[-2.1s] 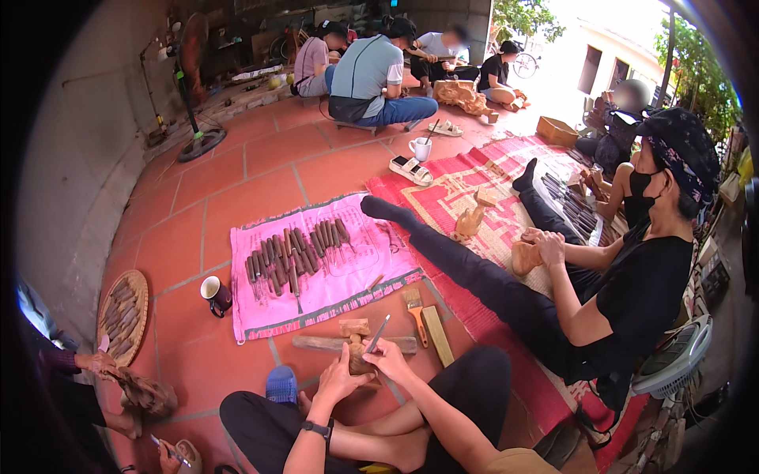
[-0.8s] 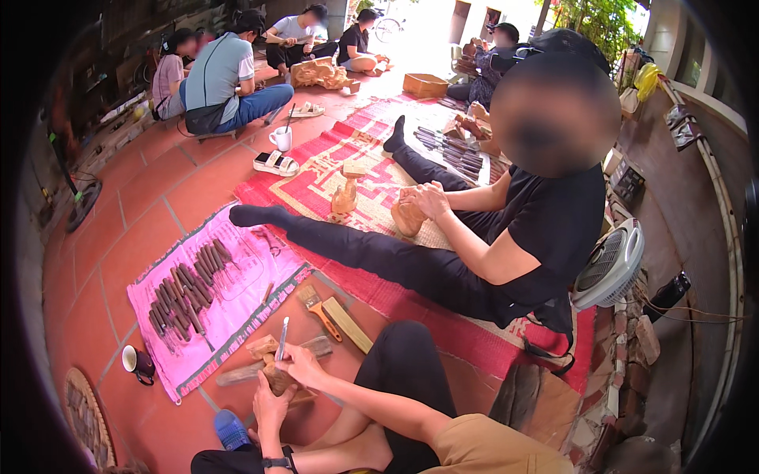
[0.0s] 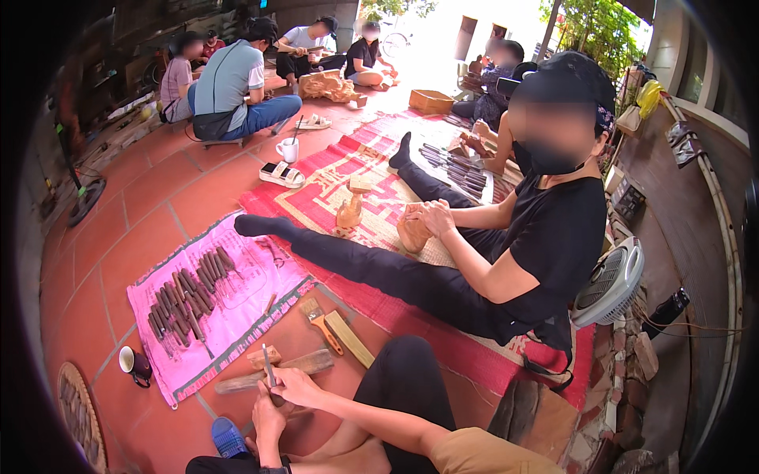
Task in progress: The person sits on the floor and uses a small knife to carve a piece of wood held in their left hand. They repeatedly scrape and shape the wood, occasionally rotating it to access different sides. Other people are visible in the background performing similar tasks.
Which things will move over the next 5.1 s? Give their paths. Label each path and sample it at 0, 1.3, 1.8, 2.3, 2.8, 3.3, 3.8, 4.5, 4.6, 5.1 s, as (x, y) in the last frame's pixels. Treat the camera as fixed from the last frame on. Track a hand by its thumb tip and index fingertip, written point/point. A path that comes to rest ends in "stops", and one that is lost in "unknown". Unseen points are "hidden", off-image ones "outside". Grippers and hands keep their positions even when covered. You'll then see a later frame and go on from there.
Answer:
thin metal carving knife: (268, 366) (270, 351) (270, 350) (271, 348) (261, 359) (253, 350) (272, 353) (267, 363) (270, 365) (267, 357)
left hand: (296, 403)/(258, 383) (297, 394)/(276, 398) (299, 416)/(277, 419) (300, 408)/(288, 417) (300, 408)/(289, 412) (297, 407)/(290, 411) (294, 400)/(264, 386) (298, 403)/(272, 390) stops
right hand: (272, 385)/(269, 376) (272, 366)/(273, 363) (273, 372)/(272, 370) (275, 368)/(275, 364) (266, 371)/(268, 364) (260, 366)/(261, 360) (277, 377)/(274, 369) (272, 383)/(273, 375) (270, 384)/(272, 376) (268, 377)/(271, 370)

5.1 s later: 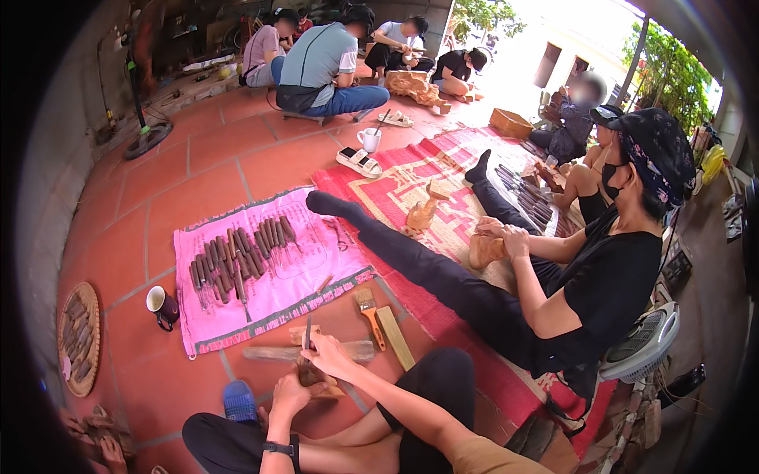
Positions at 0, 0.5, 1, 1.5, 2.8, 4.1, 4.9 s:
thin metal carving knife: (308, 334) (305, 345) (309, 333) (307, 346) (309, 334) (318, 342) (339, 329)
left hand: (327, 386)/(303, 373) (326, 386)/(303, 372) (326, 386)/(300, 371) (326, 387)/(292, 358) (326, 387)/(293, 365) (328, 387)/(298, 353) (337, 403)/(294, 358)
right hand: (303, 354)/(309, 348) (304, 363)/(307, 356) (304, 354)/(309, 349) (304, 366)/(306, 363) (304, 352)/(306, 349) (313, 361)/(313, 358) (324, 352)/(324, 348)

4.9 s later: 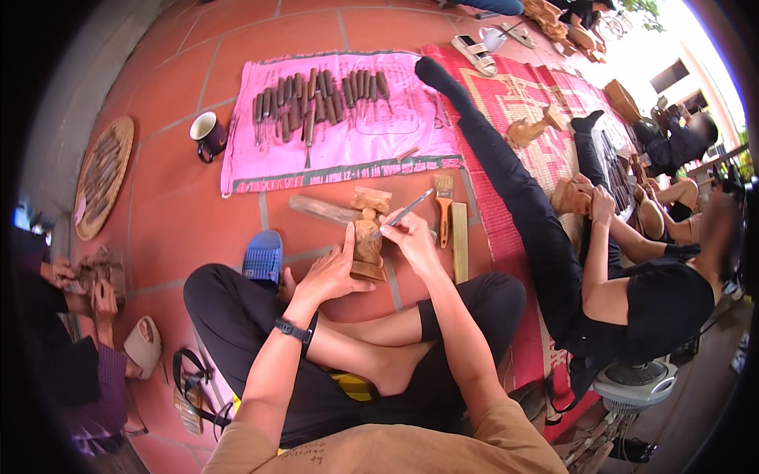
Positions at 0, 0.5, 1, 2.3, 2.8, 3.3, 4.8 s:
thin metal carving knife: (409, 209) (404, 209) (401, 219) (402, 210) (408, 203) (399, 200) (370, 209)
left hand: (374, 290)/(345, 224) (367, 279)/(346, 237) (367, 279)/(342, 235) (366, 277)/(343, 239) (366, 279)/(341, 239) (366, 278)/(348, 246) (370, 278)/(354, 262)
right hand: (383, 228)/(384, 224) (382, 231)/(383, 227) (384, 239)/(382, 237) (387, 222)/(389, 222) (389, 215)/(389, 215) (383, 212)/(384, 212) (362, 229)/(366, 225)

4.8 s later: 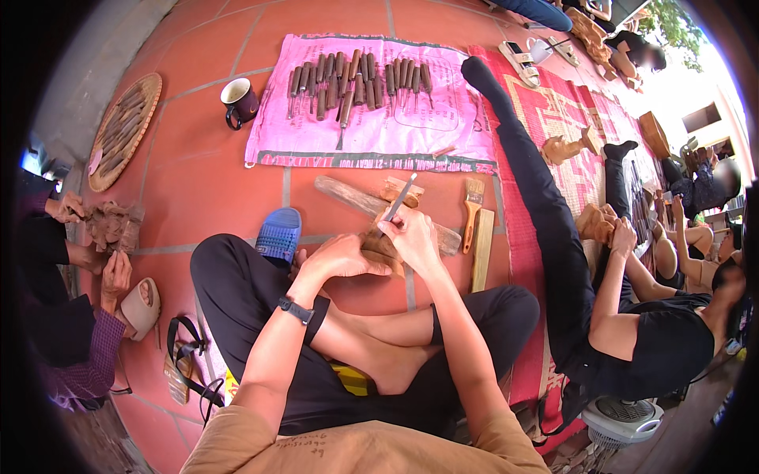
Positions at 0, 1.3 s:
thin metal carving knife: (398, 200) (424, 206)
left hand: (387, 272)/(372, 252) (393, 269)/(365, 213)
right hand: (387, 220)/(391, 216) (407, 223)/(405, 220)

